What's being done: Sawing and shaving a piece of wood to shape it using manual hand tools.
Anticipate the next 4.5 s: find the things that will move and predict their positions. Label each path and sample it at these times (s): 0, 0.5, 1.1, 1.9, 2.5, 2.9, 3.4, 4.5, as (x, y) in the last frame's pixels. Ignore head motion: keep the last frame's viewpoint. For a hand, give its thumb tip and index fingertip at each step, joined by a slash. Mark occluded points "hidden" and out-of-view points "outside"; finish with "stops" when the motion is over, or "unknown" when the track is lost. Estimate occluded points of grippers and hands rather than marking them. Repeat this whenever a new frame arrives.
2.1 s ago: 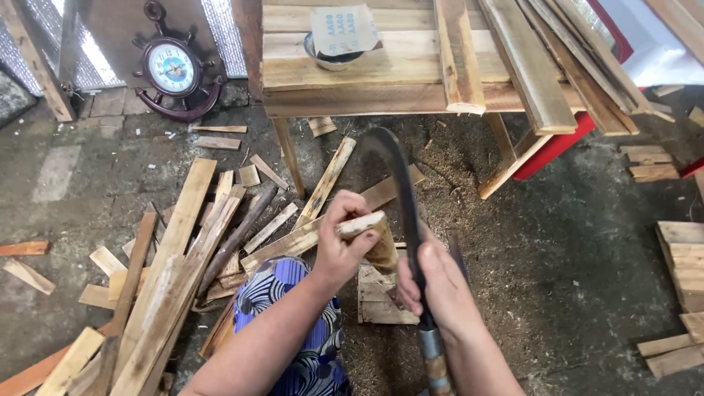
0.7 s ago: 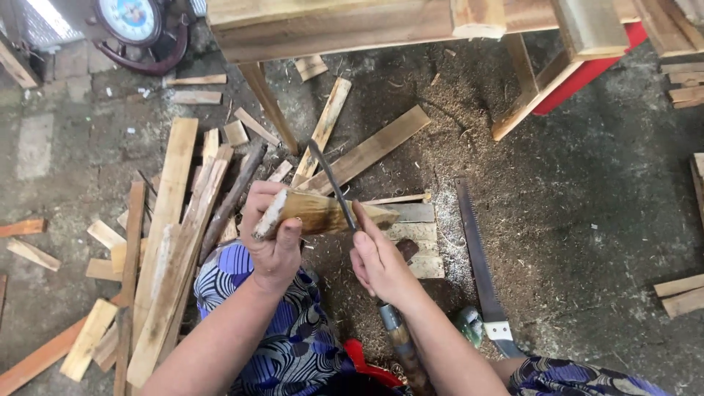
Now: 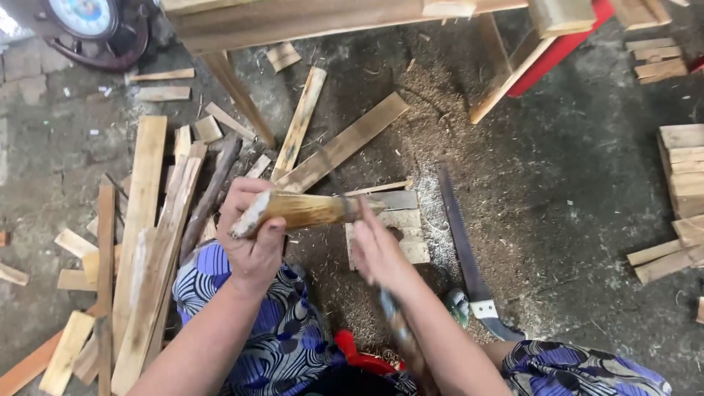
light wooden slat with a dark knot: (308, 209) (286, 194) (278, 205) (271, 207) (268, 202) (269, 200) (275, 197) (272, 189)
hooked billhook knife with wooden handle: (385, 293) (390, 270) (388, 278) (375, 295) (386, 288) (384, 289) (388, 279) (391, 268)
left hand: (281, 217)/(277, 211) (238, 187)/(237, 179) (211, 190)/(231, 188) (214, 192)/(232, 191) (191, 180)/(213, 184) (177, 175)/(204, 182) (173, 170)/(206, 178) (185, 170)/(212, 158)
right hand: (359, 219)/(359, 200) (373, 212)/(377, 204) (364, 224)/(373, 215) (345, 234)/(355, 213) (358, 227)/(366, 224) (352, 229)/(365, 220) (358, 214)/(371, 209) (376, 204)/(365, 221)

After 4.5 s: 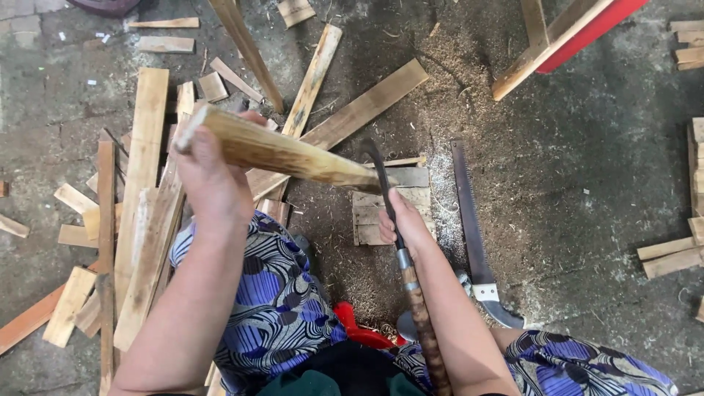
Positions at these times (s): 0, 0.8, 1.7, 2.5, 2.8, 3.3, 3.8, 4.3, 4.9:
light wooden slat with a dark knot: (286, 155) (291, 175) (267, 176) (233, 180) (275, 184) (265, 180) (289, 179) (279, 175) (280, 180)
hooked billhook knife with wooden handle: (401, 247) (375, 259) (400, 253) (420, 257) (408, 263) (407, 260) (368, 292) (360, 289) (384, 262)
left hand: (192, 126)/(222, 115) (274, 175)/(248, 135) (219, 183)/(214, 146) (140, 197)/(145, 157) (232, 190)/(237, 151) (214, 187)/(211, 130) (230, 170)/(226, 142) (183, 168)/(209, 155) (182, 180)/(203, 166)
right hand: (391, 180)/(378, 197) (344, 193)/(356, 177) (383, 197)/(399, 181) (405, 200)/(404, 181) (389, 201)/(393, 179) (386, 202)/(388, 185) (325, 251)/(350, 195) (327, 255)/(340, 193) (358, 227)/(370, 183)

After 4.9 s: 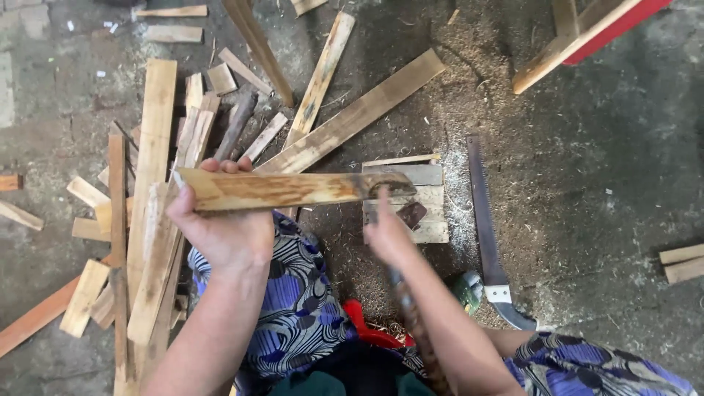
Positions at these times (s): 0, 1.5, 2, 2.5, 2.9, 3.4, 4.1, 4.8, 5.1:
light wooden slat with a dark knot: (286, 189) (283, 186) (284, 187) (285, 190) (285, 192) (293, 196) (293, 193) (300, 188) (298, 188)
hooked billhook knife with wooden handle: (393, 270) (388, 270) (381, 278) (375, 291) (374, 305) (383, 299) (385, 285) (396, 277) (397, 274)
left hand: (183, 192)/(205, 174) (166, 176)/(198, 169) (181, 176)/(205, 173) (187, 176)/(212, 176) (204, 180)/(222, 174) (225, 191)/(235, 177) (234, 191)/(238, 173) (232, 190)/(238, 168) (224, 187)/(236, 168)
right hand: (366, 233)/(380, 187) (364, 236)/(380, 193) (352, 240)/(374, 192) (336, 249)/(360, 193) (338, 266)/(359, 201) (339, 263)/(365, 201) (345, 241)/(345, 193) (359, 229)/(374, 182) (362, 229)/(371, 187)

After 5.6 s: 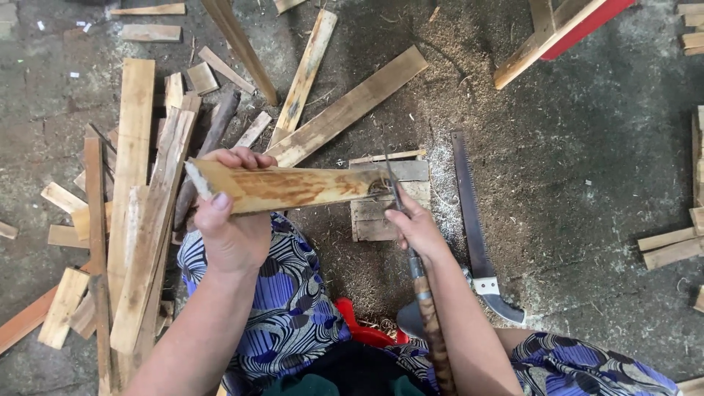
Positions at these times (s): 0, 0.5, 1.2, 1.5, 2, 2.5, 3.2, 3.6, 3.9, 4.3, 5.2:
hooked billhook knife with wooden handle: (414, 256) (390, 269) (398, 261) (413, 260) (391, 267) (413, 255) (385, 272) (386, 266) (390, 269) (382, 274) (385, 271)
left hand: (225, 194)/(228, 165) (213, 186)/(225, 165) (222, 187)/(227, 165) (213, 180)/(220, 159) (218, 181)/(223, 163) (231, 188)/(228, 164) (206, 174)/(219, 169) (195, 175)/(215, 169) (198, 176)/(218, 169) (200, 179)/(221, 172) (213, 177)/(222, 166)
right hand: (385, 212)/(396, 186) (357, 226)/(368, 183) (364, 216)/(374, 184) (383, 212)/(394, 189) (354, 222)/(364, 188) (378, 211)/(390, 190) (352, 216)/(361, 186) (347, 212)/(354, 181) (360, 209)/(364, 186) (339, 219)/(350, 184) (353, 214)/(362, 185)

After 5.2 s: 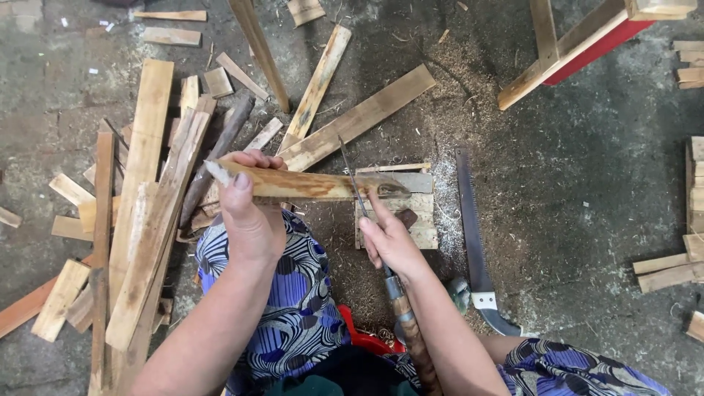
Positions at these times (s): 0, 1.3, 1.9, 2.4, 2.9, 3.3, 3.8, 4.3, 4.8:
light wooden slat with a dark knot: (301, 186) (300, 185) (305, 187) (306, 186) (298, 196) (308, 194) (330, 202) stops
hooked billhook knife with wooden handle: (391, 276) (392, 275) (395, 275) (405, 270) (384, 279) (376, 305) (395, 293) (424, 266) (429, 269)
left hand: (241, 172)/(246, 163) (241, 171)/(242, 163) (253, 176)/(253, 159) (237, 186)/(256, 126) (209, 189)/(237, 130) (243, 199)/(258, 127) (266, 235)/(294, 140) (263, 247)/(302, 150) (261, 240)/(290, 145)
right hand: (363, 219)/(371, 191) (360, 222)/(367, 194) (366, 212)/(374, 196) (379, 214)/(388, 200) (350, 220)/(365, 192) (342, 232)/(360, 197) (359, 219)/(373, 186) (409, 214)/(409, 202) (404, 225)/(423, 221)

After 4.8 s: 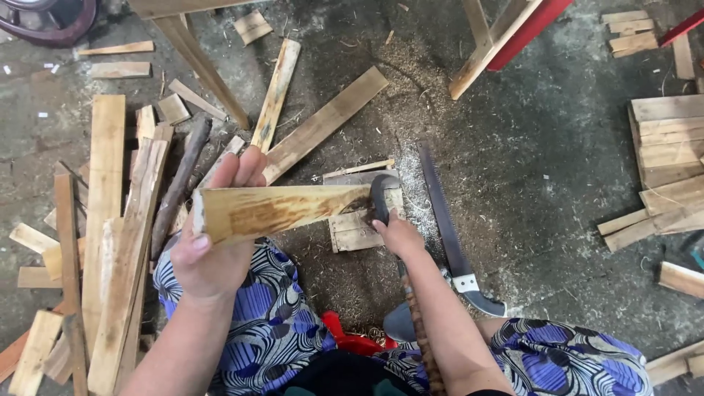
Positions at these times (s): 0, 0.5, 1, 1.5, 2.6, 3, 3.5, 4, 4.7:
light wooden slat with a dark knot: (282, 208) (280, 209) (274, 208) (270, 206) (260, 205) (255, 190) (249, 177) (253, 178) (256, 179)
left hand: (211, 251)/(231, 156) (218, 254)/(235, 158) (220, 250)/(233, 156) (213, 244)/(229, 152) (213, 228)/(222, 167) (215, 190)/(220, 150) (196, 157)/(209, 127) (198, 157)/(214, 128) (205, 157)/(220, 130)
right hand: (373, 221)/(393, 214) (353, 189)/(349, 184) (362, 192)/(358, 186) (361, 186)/(363, 185) (341, 222)/(345, 208) (339, 209)/(350, 210) (346, 205)/(348, 194) (340, 203)/(340, 204) (372, 202)/(376, 197)

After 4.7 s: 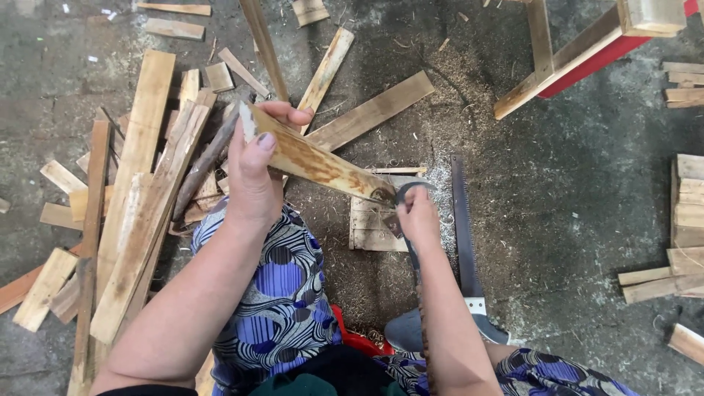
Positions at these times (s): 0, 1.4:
hooked billhook knife with wooden handle: (417, 270) (379, 287)
left hand: (274, 133)/(286, 107) (269, 155)/(252, 141)
right hand: (399, 207)/(404, 202) (356, 229)/(352, 228)

